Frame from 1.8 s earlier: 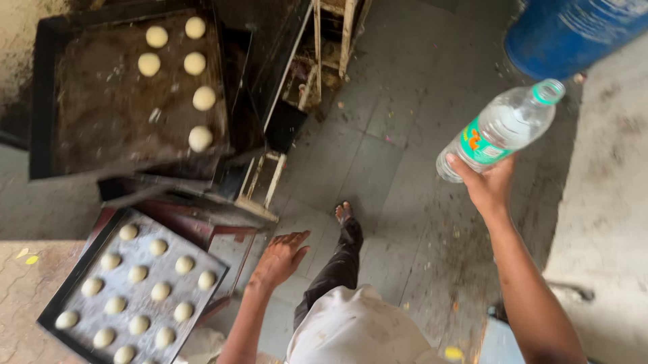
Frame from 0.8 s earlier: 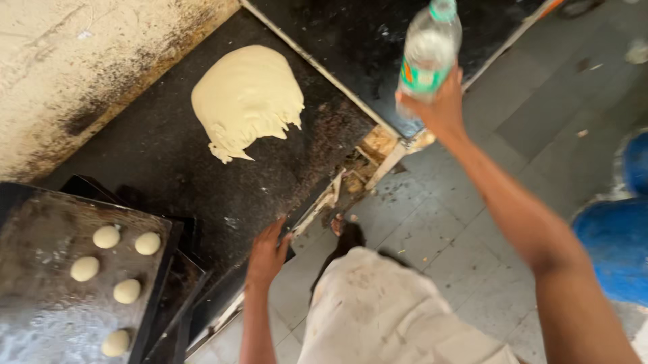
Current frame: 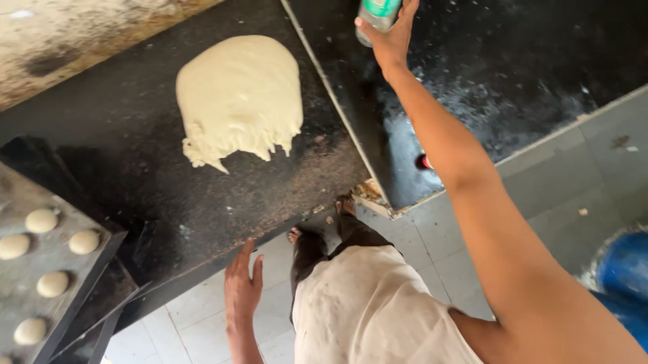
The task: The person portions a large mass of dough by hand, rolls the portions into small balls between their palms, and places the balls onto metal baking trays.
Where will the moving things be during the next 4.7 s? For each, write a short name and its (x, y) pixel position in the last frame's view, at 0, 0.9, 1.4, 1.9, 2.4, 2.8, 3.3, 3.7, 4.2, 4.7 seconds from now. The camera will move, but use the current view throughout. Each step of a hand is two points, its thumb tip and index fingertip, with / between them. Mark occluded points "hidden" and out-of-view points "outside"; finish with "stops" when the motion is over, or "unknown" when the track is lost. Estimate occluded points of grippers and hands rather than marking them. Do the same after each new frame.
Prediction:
red paper cup of tea: (425, 162) (403, 159) outside outside outside hidden hidden hidden outside (395, 363)
left hand: (259, 257)/(250, 240) (212, 255)/(184, 233) (211, 257)/(198, 239) (208, 260)/(198, 240) (201, 231)/(186, 214) (204, 200)/(188, 178) (197, 203)/(189, 186) (197, 205)/(188, 186) (202, 197)/(194, 183) (213, 176)/(198, 150)
right hand: (360, 21)/outside (375, 173)/(411, 151) outside outside outside outside outside outside outside outside

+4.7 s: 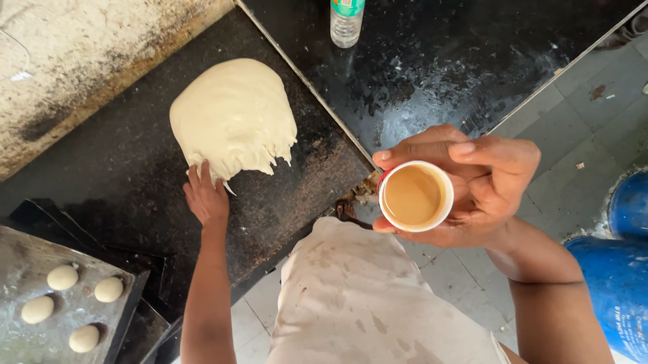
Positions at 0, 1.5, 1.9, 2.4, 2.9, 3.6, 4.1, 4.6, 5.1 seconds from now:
red paper cup of tea: (414, 196) (259, 135) stops
small dough ball: hidden hidden hidden (150, 201) (110, 247) (183, 223) (187, 218) (207, 221) (199, 238)
left hand: (219, 184)/(202, 161) (172, 165)/(171, 159) (210, 177)/(220, 159) (89, 199)/(149, 167) (46, 255)/(44, 197) (89, 273)/(96, 247) (131, 277)/(137, 260) (193, 231)/(176, 203) (177, 217)/(164, 193)
right hand: (381, 221)/(446, 150) (245, 190)/(230, 175) (232, 202)/(231, 189) (129, 216)/(123, 194) (63, 246)/(54, 240) (132, 204)/(134, 184) (174, 226)/(168, 222) (196, 226)/(192, 221) (152, 220)/(150, 205)

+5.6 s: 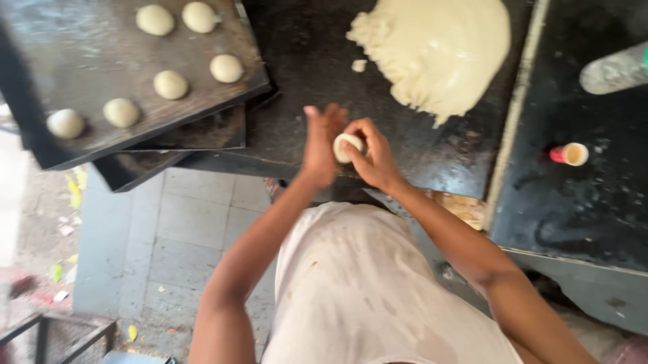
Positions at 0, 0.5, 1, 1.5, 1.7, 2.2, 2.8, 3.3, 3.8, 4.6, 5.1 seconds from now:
red paper cup of tea: (570, 154) (570, 154) (570, 154) (570, 154) (570, 154) (570, 154) (570, 154) (570, 154) (570, 154) (535, 176) (520, 249)
small dough ball: (347, 148) (317, 121) (365, 105) (369, 117) (370, 121) (241, 101) (53, 73) (93, 59) (74, 66) (47, 75) (47, 75)
left hand: (308, 107)/(341, 102) (224, 37)/outside (302, 42)/(307, 11) (371, 115)/(367, 81) (353, 86)/(350, 60) (122, 83)/(148, 19) outside (112, 69)/(104, 47) (281, 109)/(278, 79) (314, 150)/(310, 121) (313, 158)/(306, 129)
right hand: (344, 139)/(347, 128) (280, 87)/(284, 81) (358, 106)/(365, 87) (361, 119)/(361, 109) (354, 108)/(359, 110) (182, 108)/(187, 86) (11, 43)/(24, 26) (149, 57)/(114, 21) (294, 163)/(290, 150) (521, 166)/(570, 181) (485, 249)/(609, 254)

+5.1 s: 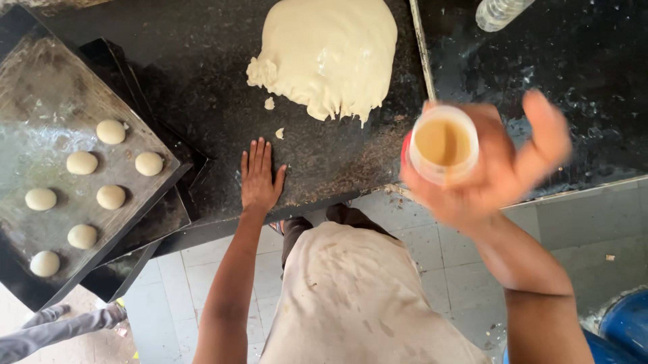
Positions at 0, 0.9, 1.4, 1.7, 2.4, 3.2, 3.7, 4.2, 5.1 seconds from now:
red paper cup of tea: (440, 145) (485, 96) (502, 78) (473, 87) (448, 82) stops
small dough ball: hidden hidden hidden hidden hidden (202, 130) (237, 128) (250, 129) (270, 132)
left hand: (284, 166)/(266, 143) (283, 159)/(263, 135) (281, 160)/(262, 136) (280, 165)/(262, 141) (285, 107)/(302, 65) (125, 92)/(176, 35) (199, 92)/(194, 80) (256, 142)/(270, 108) (231, 87)/(239, 51)
right hand: (414, 160)/(516, 105) outside (476, 91)/(552, 52) (458, 96)/(493, 65) (309, 107)/(304, 92) (206, 125)/(190, 90) (234, 140)/(239, 116) (268, 141)/(267, 134) (259, 95)/(266, 90)

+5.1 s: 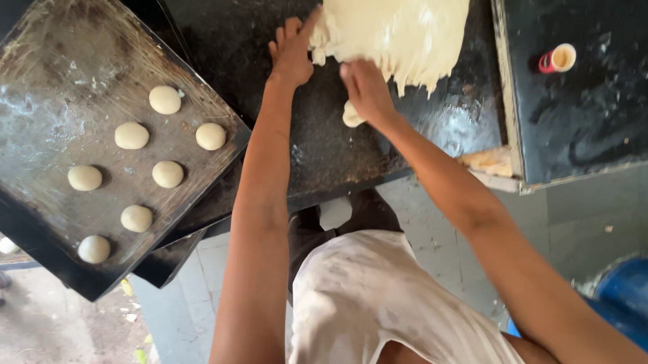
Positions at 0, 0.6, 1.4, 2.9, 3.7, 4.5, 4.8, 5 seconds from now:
small dough ball: (352, 114) (339, 128) (368, 146) (95, 268) (84, 249) stops
left hand: (300, 61)/(318, 21) (316, 146)/(309, 129) (332, 118)/(341, 89) outside outside outside outside outside
right hand: (347, 72)/(352, 67) (331, 131)/(328, 121) (365, 135)/(364, 127) outside outside outside outside outside

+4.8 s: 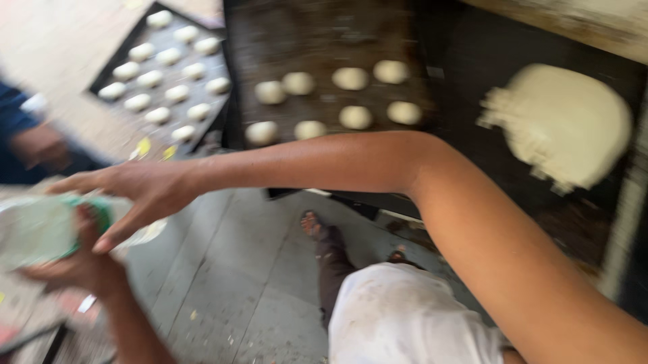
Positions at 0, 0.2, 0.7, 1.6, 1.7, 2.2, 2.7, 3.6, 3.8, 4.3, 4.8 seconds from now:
full plastic bottle with green label: (66, 229) (213, 170) outside outside outside outside outside outside outside hidden hidden
left hand: (88, 218)/(21, 235) (211, 183)/(152, 170) (641, 210)/(647, 146) unknown
right hand: (112, 252)/(47, 190) (338, 215)/(304, 146) outside outside outside outside outside outside outside (588, 188)/(602, 180) (558, 233)/(556, 230)

